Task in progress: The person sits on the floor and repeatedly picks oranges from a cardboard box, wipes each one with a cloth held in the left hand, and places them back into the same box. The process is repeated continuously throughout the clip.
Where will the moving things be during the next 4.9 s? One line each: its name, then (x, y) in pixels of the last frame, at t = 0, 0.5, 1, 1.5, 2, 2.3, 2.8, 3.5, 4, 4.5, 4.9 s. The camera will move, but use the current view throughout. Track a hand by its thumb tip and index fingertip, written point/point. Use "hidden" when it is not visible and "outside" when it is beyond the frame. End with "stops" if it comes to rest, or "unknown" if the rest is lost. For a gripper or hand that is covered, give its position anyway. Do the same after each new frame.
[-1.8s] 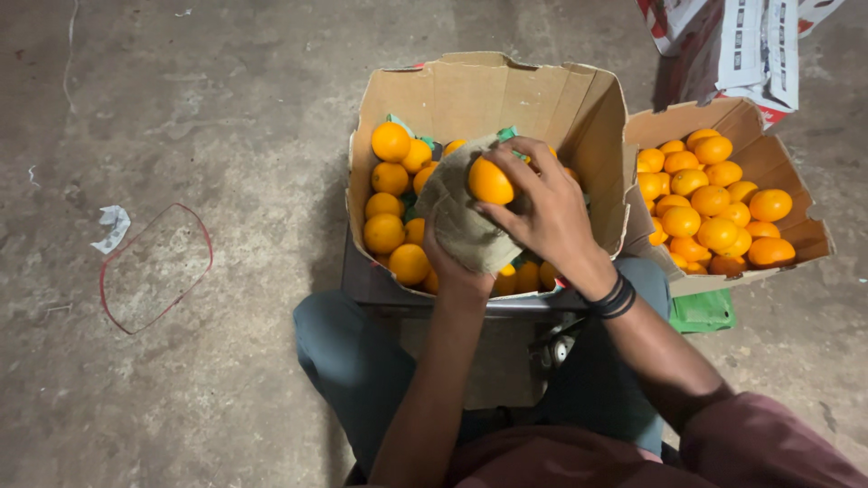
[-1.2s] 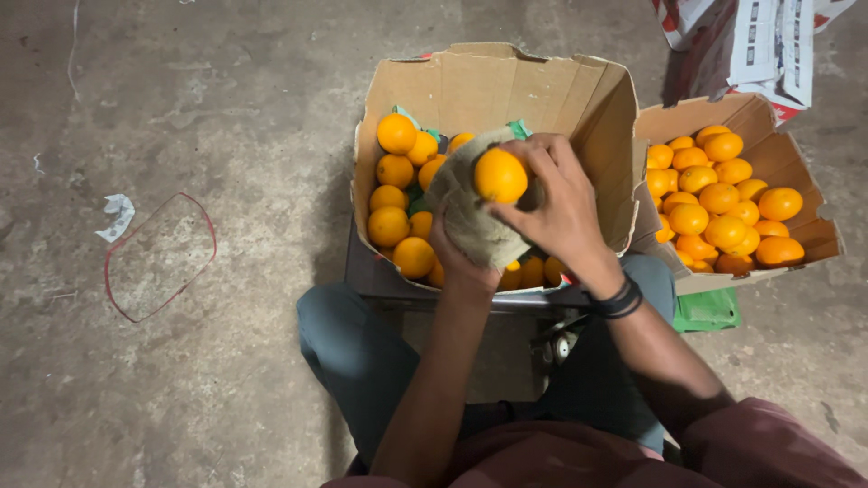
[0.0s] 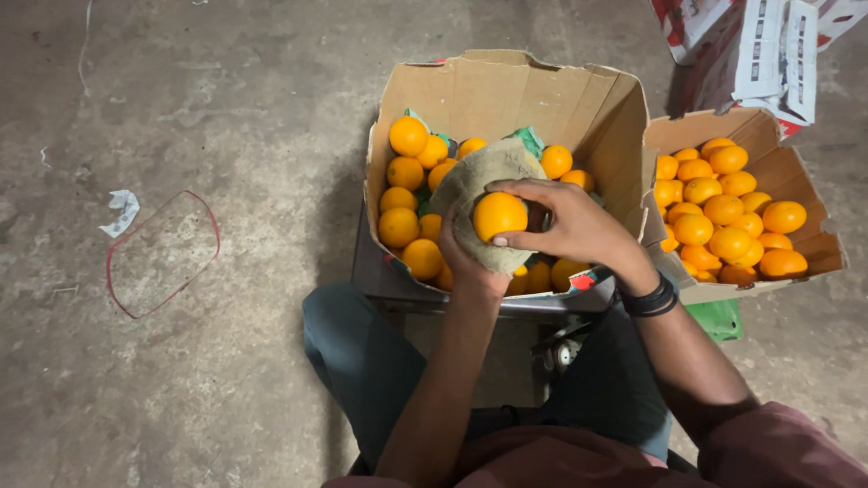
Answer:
beige cloth: (487, 197) (489, 198) (488, 195) (488, 157) (494, 164) (490, 174) (490, 165) (492, 181) (502, 176) (483, 182) (483, 195)
orange: (500, 217) (497, 218) (504, 213) (497, 169) (509, 185) (513, 161) (497, 195) (519, 158) (549, 172) hidden hidden
left hand: (452, 204)/(482, 174) (453, 202)/(498, 178) (456, 201)/(487, 173) (452, 164)/(486, 132) (460, 170)/(490, 145) (461, 168)/(494, 138) (459, 172)/(491, 148) (462, 174)/(497, 145) (458, 175)/(488, 146) (440, 186)/(464, 155) (443, 193)/(468, 164)
right hand: (503, 243)/(492, 188) (503, 246)/(492, 191) (505, 238)/(496, 174) (509, 201)/(519, 143) (503, 208)/(495, 160) (501, 191)/(505, 140) (505, 223)/(500, 173) (508, 184)/(527, 131) (548, 200)/(559, 151) (698, 136)/(737, 94) (430, 122)/(409, 108)

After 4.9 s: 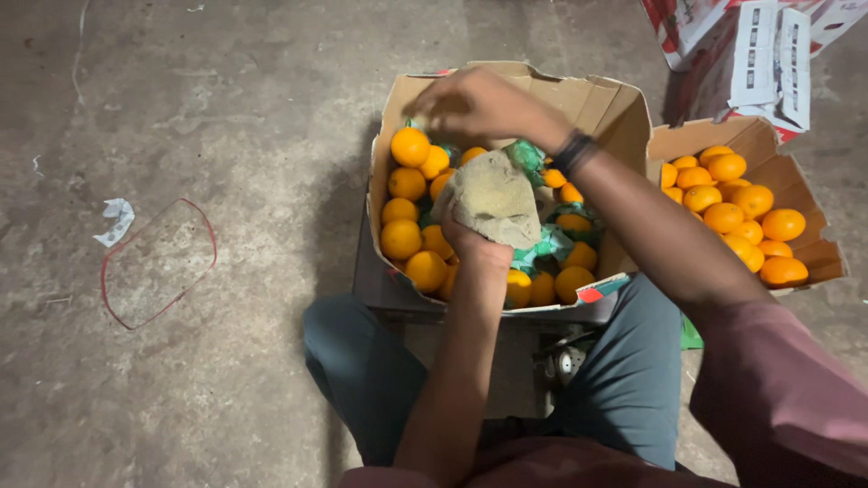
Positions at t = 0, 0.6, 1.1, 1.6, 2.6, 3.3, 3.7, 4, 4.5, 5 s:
beige cloth: (492, 199) (485, 200) (488, 195) (496, 187) (501, 183) (504, 186) (502, 183) (511, 176) (504, 185) (498, 181)
orange: (410, 146) (452, 124) (507, 202) (522, 195) (528, 179) (531, 189) (530, 177) (524, 212) (522, 177) (522, 175)
left hand: (451, 197)/(477, 168) (441, 193)/(469, 164) (466, 185)/(490, 161) (467, 184)/(492, 164) (466, 179)/(497, 153) (466, 188)/(495, 166) (465, 183)/(497, 157) (470, 177)/(509, 159) (462, 176)/(502, 151) (461, 174)/(499, 147)
right hand: (441, 127)/(419, 113) (455, 156)/(433, 108) (516, 224)/(506, 182) (518, 220)/(510, 171) (521, 199)/(521, 154) (520, 209)/(520, 159) (520, 195)/(525, 150) (518, 214)/(511, 185) (521, 196)/(527, 152) (522, 203)/(522, 153)

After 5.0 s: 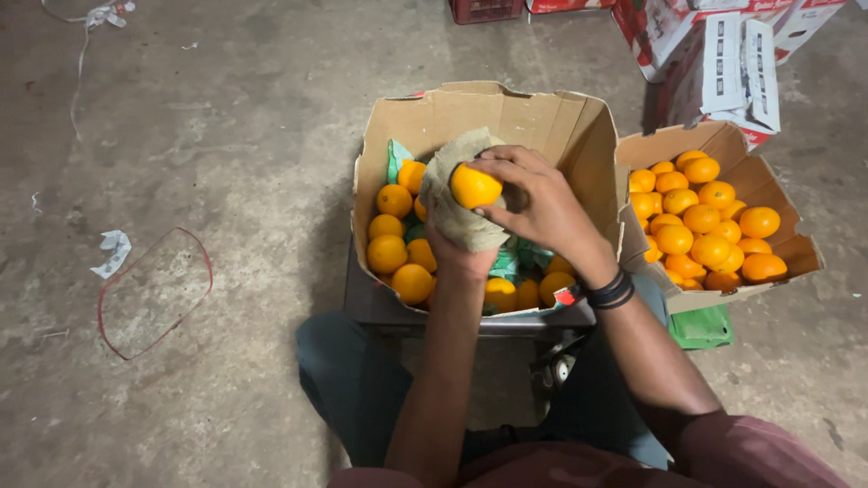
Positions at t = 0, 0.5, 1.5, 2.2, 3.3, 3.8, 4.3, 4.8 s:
orange: (476, 186) (471, 194) (472, 213) (481, 182) (470, 197) (471, 204) (481, 228) (477, 194)
right hand: (480, 212)/(475, 165) (476, 203)/(481, 167) (482, 211)/(472, 190) (472, 207)/(488, 156) (479, 196)/(481, 167) (487, 193)/(492, 176) (481, 228)/(470, 194) (476, 211)/(484, 176)

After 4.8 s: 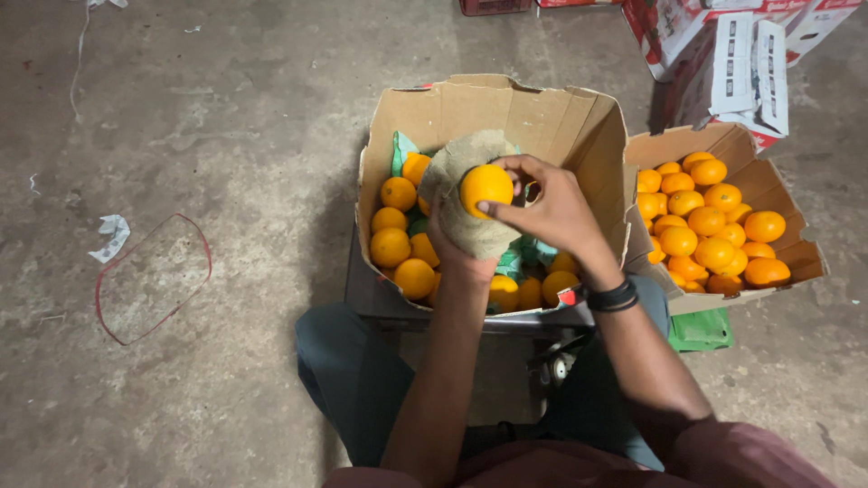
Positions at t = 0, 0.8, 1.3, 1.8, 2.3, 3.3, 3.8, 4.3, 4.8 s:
beige cloth: (472, 194) (476, 197) (471, 202) (467, 201) (471, 201) (466, 199) (467, 197) (472, 184) (476, 158)
orange: (487, 191) (488, 214) (488, 192) (485, 193) (488, 189) (486, 184) (487, 178) (496, 172) (494, 167)
left hand: (438, 190)/(482, 168) (435, 193)/(469, 167) (437, 198)/(471, 170) (433, 199)/(467, 171) (435, 199)/(467, 171) (432, 194)/(460, 169) (425, 195)/(457, 167) (427, 182)/(462, 152) (429, 166)/(458, 135)
right hand: (486, 208)/(495, 173) (486, 209)/(474, 181) (477, 201)/(481, 170) (476, 211)/(482, 168) (481, 213)/(484, 164) (486, 205)/(488, 159) (497, 186)/(495, 154) (506, 173)/(503, 145) (518, 171)/(523, 133)

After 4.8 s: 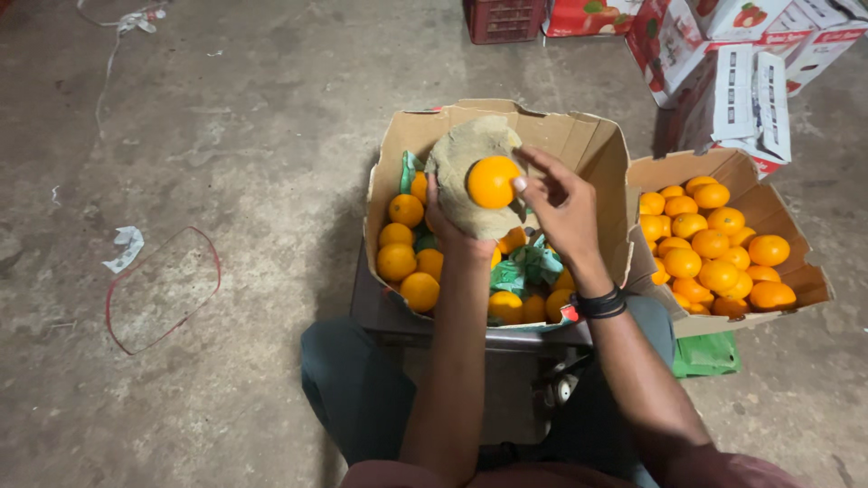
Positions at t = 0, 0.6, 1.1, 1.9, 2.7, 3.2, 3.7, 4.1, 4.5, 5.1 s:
beige cloth: (476, 174) (481, 178) (483, 187) (476, 194) (477, 192) (477, 192) (470, 193) (472, 189) (477, 197) (463, 191)
orange: (494, 182) (484, 195) (492, 199) (501, 188) (489, 197) (490, 207) (480, 186) (483, 193) (499, 198) (754, 205)
left hand: (431, 180)/(460, 151) (437, 184)/(470, 154) (437, 185)/(476, 155) (433, 185)/(469, 156) (427, 185)/(474, 156) (430, 187)/(470, 159) (425, 186)/(466, 160) (428, 184)/(459, 158) (436, 189)/(466, 163) (421, 189)/(444, 160)
right hand: (517, 187)/(522, 150) (508, 191)/(509, 158) (504, 198)/(500, 165) (497, 199)/(511, 169) (493, 209)/(495, 177) (490, 209)/(486, 176) (492, 194)/(497, 163) (492, 188)/(498, 187) (491, 212)/(492, 176) (741, 199)/(784, 186)

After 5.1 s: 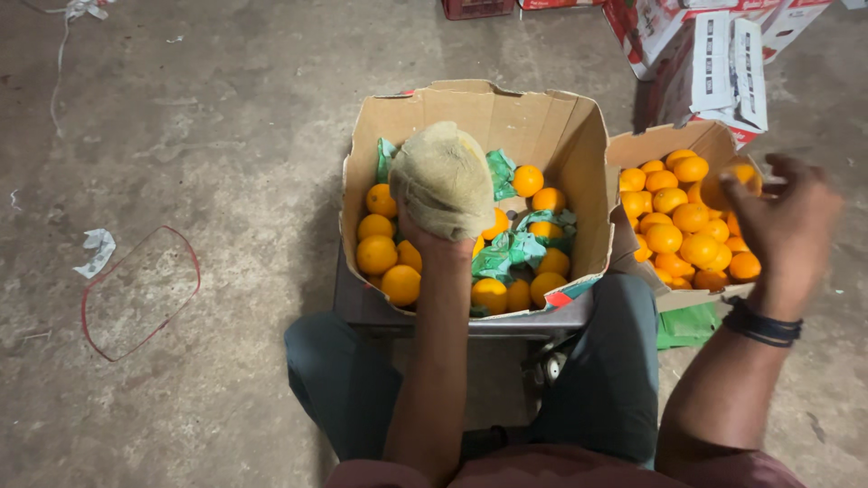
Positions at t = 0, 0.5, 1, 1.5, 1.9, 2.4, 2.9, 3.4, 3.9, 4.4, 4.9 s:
beige cloth: (442, 180) (426, 182) (422, 179) (424, 182) (437, 183) (454, 188) (459, 187) (458, 189) (460, 192) (460, 196) (468, 202)
orange: (740, 182) (627, 169) stops
orange: hidden hidden hidden (479, 251) (470, 147) (465, 196) (473, 195) (468, 195) (472, 182) (465, 180) (477, 170)
left hand: (399, 179)/(421, 149) (385, 186)/(404, 152) (380, 191)/(401, 156) (380, 193)/(402, 157) (386, 184)/(411, 150) (411, 186)/(445, 154) (418, 187)/(449, 159) (421, 192)/(453, 163) (419, 192)/(448, 164) (416, 193)/(451, 160) (424, 196)/(455, 167)
right hand: (727, 177)/(770, 162) (492, 200)/(490, 162) (456, 249)/(430, 224) (496, 259)/(453, 239) (505, 168)/(497, 118) (478, 220)/(465, 166) (485, 217)/(474, 166) (477, 221)/(466, 160) (479, 210)/(474, 145) (474, 212)/(470, 149) (469, 200)/(485, 141)

